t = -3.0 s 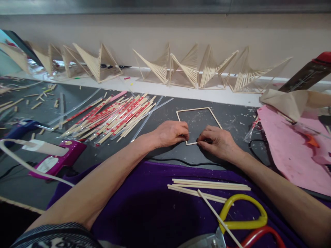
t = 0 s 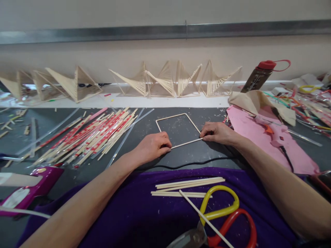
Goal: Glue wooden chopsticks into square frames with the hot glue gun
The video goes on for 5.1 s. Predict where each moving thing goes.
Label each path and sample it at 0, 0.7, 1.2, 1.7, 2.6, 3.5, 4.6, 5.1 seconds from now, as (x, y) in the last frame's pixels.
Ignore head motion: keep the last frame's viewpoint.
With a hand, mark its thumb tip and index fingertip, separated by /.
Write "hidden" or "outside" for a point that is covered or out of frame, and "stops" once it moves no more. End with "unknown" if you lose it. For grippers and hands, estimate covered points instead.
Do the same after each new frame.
wooden chopstick: (186, 143) (186, 143) (186, 143) (186, 145) (186, 145) (188, 148) (187, 153) (187, 153)
wooden chopstick: (194, 125) (194, 125) (194, 125) (194, 125) (195, 129) (196, 129) (198, 131) (199, 133)
wooden chopstick: (161, 132) (161, 132) (161, 132) (161, 132) (161, 136) (171, 135) stops
wooden chopstick: (171, 117) (171, 117) (171, 117) (171, 117) (171, 117) (171, 117) (178, 118) (177, 119)
left hand: (170, 149)/(171, 150) (170, 149)/(171, 150) (170, 149)/(171, 150) (160, 133)/(157, 136) (167, 138)/(166, 138) (202, 144)/(198, 142) (182, 115)/(183, 117) (170, 109)/(171, 108)
right hand: (203, 139)/(202, 139) (203, 138)/(201, 139) (204, 139)/(201, 138) (200, 127)/(201, 129) (199, 134)/(202, 136) (206, 130)/(204, 132) (202, 133)/(202, 132) (202, 133)/(203, 135)

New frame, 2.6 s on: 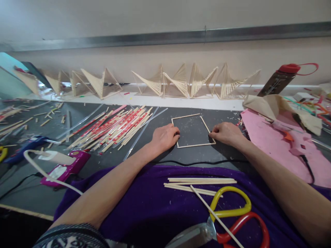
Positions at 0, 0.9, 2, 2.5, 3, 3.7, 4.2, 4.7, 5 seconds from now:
wooden chopstick: (207, 129) (208, 129) (210, 131) (211, 133) (212, 132) (206, 134) (199, 142) (198, 147) (194, 139)
wooden chopstick: (175, 132) (187, 131) (187, 131) (187, 131) (178, 132) (178, 138) stops
wooden chopstick: (186, 116) (186, 116) (193, 116) stops
left hand: (180, 136)/(179, 135) (214, 144)/(210, 142) (195, 115)/(195, 117) (184, 108)/(185, 107) (178, 124)/(174, 123) (196, 121)/(194, 117) (207, 129)/(206, 134) (211, 136)/(208, 140) (211, 133)/(206, 137)
right hand: (211, 134)/(214, 136) (218, 131)/(216, 132) (214, 133)/(214, 133) (214, 134)/(215, 136) (214, 133)/(216, 136) (209, 136)/(211, 140) (210, 128)/(210, 129) (212, 125)/(213, 130) (214, 119)/(217, 128)

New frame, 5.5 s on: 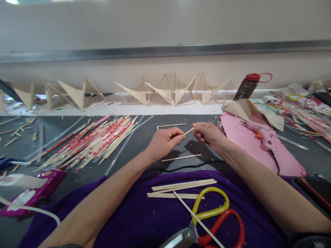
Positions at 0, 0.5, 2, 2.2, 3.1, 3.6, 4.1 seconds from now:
wooden chopstick: (176, 141) (165, 131) (170, 136) (169, 136) (148, 129) (161, 134) (166, 133)
pink hot glue gun: (263, 134) (263, 134) (263, 134) (263, 134) (277, 123) (240, 107) (210, 121)
left hand: (184, 137)/(185, 140) (174, 124)/(175, 128) (178, 130)/(178, 133) (178, 130)/(178, 132) (159, 113)/(161, 116) (172, 124)/(172, 127) (173, 127)/(174, 130)
right hand: (193, 125)/(197, 132) (203, 126)/(203, 129) (238, 111)/(236, 112) (270, 122)/(268, 123) (276, 128)/(281, 136) (241, 116)/(231, 112) (215, 125)/(209, 124)

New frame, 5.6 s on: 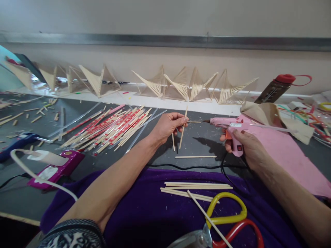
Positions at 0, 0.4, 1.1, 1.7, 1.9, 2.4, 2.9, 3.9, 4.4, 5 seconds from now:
wooden chopstick: (195, 157) (195, 157) (195, 157) (195, 157) (195, 157) (198, 162) (195, 145) (196, 149) stops
wooden chopstick: (184, 127) (169, 125) (151, 181) (151, 183) (152, 185) (150, 185) (150, 185) (152, 185) (166, 156) (190, 141)
pink hot glue gun: (233, 127) (234, 127) (235, 136) (245, 130) (255, 126) (256, 125) (253, 127) (243, 130) (244, 129) (239, 125)
left hand: (189, 119)/(187, 122) (181, 113)/(180, 113) (165, 176)/(160, 175) (162, 181)/(161, 181) (167, 173)/(164, 178) (193, 163)/(193, 162) (191, 146)/(191, 146) (167, 170)/(159, 172) (177, 149)/(174, 150) (199, 132)/(198, 133)
right hand: (233, 130)/(223, 132) (232, 131)/(223, 133) (234, 134)/(224, 134) (240, 128)/(231, 130) (251, 123)/(240, 124) (248, 124)/(239, 125) (244, 126)/(234, 127) (237, 129)/(229, 129) (240, 128)/(230, 129) (236, 131)/(225, 135)

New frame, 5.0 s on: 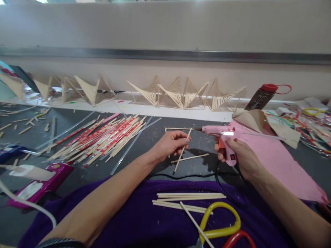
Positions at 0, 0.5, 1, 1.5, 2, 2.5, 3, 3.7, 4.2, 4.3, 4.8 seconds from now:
wooden chopstick: (183, 149) (183, 151) (182, 151) (182, 152) (181, 152) (181, 150) (187, 156) (187, 156) (183, 151) stops
left hand: (191, 141)/(191, 141) (192, 142)/(189, 144) (191, 143)/(189, 144) (190, 143)/(188, 144) (190, 143)/(187, 144) (190, 141)/(187, 144) (197, 149)/(193, 151) (197, 149)/(194, 151) (191, 143)/(188, 145) stops
right hand: (226, 139)/(217, 143) (225, 139)/(220, 148) (223, 139)/(219, 147) (222, 141)/(219, 153) (220, 142)/(214, 151) (228, 137)/(216, 143) (223, 152)/(216, 137) (225, 139)/(218, 143) (230, 137)/(219, 144) (228, 140)/(218, 146) (224, 141)/(220, 150)

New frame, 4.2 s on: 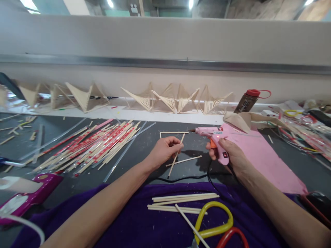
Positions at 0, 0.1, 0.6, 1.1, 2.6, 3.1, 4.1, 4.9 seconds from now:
wooden chopstick: (177, 154) (175, 153) (175, 154) (175, 155) (176, 154) (163, 135) stops
pink hot glue gun: (217, 136) (216, 137) (215, 137) (215, 138) (213, 139) (212, 141) (205, 149) (204, 149)
left hand: (184, 146)/(182, 148) (182, 144)/(180, 146) (183, 146)/(181, 148) (183, 147)/(181, 149) (184, 145)/(183, 148) (164, 125)/(162, 128) (160, 123)/(159, 128) (162, 124)/(159, 129)
right hand: (220, 139)/(210, 145) (218, 141)/(210, 148) (215, 142)/(212, 151) (214, 144)/(216, 153) (213, 144)/(215, 153) (212, 146)/(209, 156) (203, 156)/(199, 164) (203, 157)/(209, 170)

